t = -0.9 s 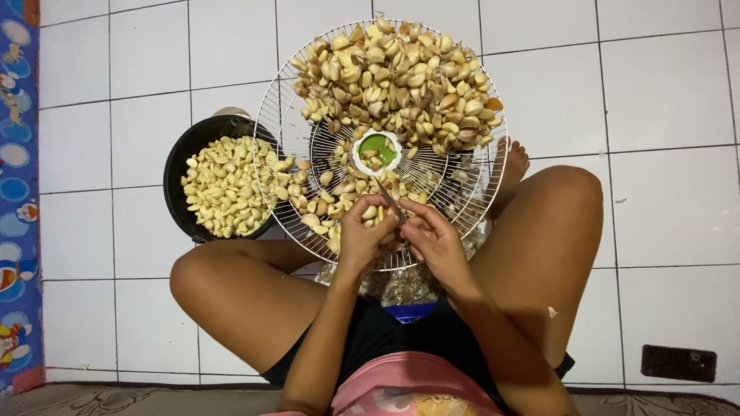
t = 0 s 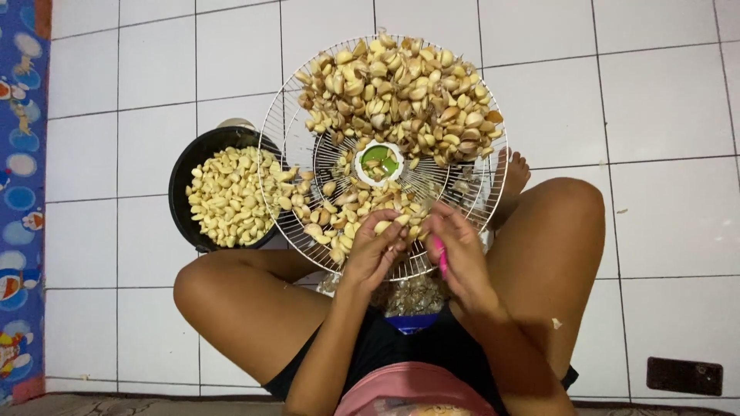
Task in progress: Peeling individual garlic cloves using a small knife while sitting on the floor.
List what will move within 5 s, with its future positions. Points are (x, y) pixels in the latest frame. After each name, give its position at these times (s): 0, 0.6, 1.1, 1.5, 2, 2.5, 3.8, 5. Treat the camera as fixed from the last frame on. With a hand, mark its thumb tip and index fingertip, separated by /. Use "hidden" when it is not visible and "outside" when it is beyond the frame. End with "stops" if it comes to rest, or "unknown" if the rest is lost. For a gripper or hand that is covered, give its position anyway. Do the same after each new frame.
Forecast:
small knife with pink handle: (437, 243) (423, 277) (410, 307) (409, 263) (409, 212) (425, 228) (422, 227) hidden
pale garlic clove: hidden hidden hidden (379, 207) (383, 218) (391, 220) (403, 211) hidden
left hand: (399, 224)/(396, 215) (367, 202)/(377, 201) (378, 169)/(378, 173) (401, 213)/(400, 200) (406, 225)/(403, 215) (404, 210)/(409, 198) (412, 220)/(408, 207) (401, 190)/(402, 180)
right hand: (438, 217)/(433, 201) (405, 247)/(393, 226) (394, 328)/(379, 311) (417, 232)/(419, 204) (419, 233)/(418, 209) (430, 225)/(417, 207) (424, 226)/(418, 205) (416, 243)/(410, 211)

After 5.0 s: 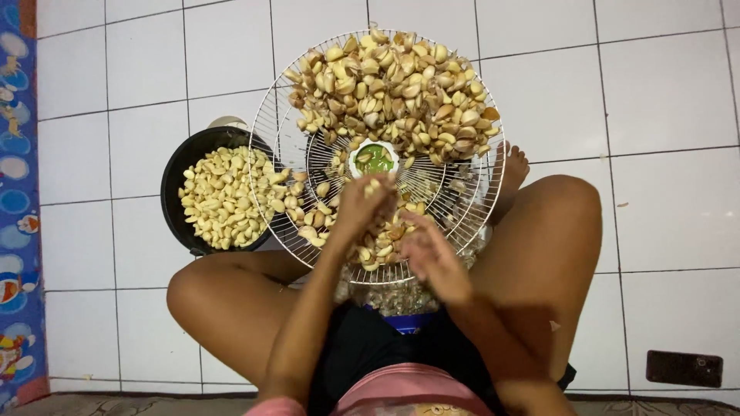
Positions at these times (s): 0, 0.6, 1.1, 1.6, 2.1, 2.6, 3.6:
small knife with pink handle: hidden hidden (414, 209) (432, 245) (428, 242) (419, 212) (449, 238)
pale garlic clove: (372, 188) (387, 221) (390, 220) (410, 214) (409, 208) (393, 221) (408, 188)
left hand: (394, 190)/(395, 180) (404, 227)/(410, 216) (405, 217)/(405, 202) (407, 216)/(405, 205) (409, 208)/(406, 201) (407, 212)/(409, 209) (422, 182)/(425, 178)
right hand: (409, 244)/(403, 212) (416, 239)/(413, 211) (419, 224)/(422, 206) (427, 223)/(426, 200) (423, 223)/(423, 200) (415, 229)/(421, 203) (450, 210)/(447, 188)

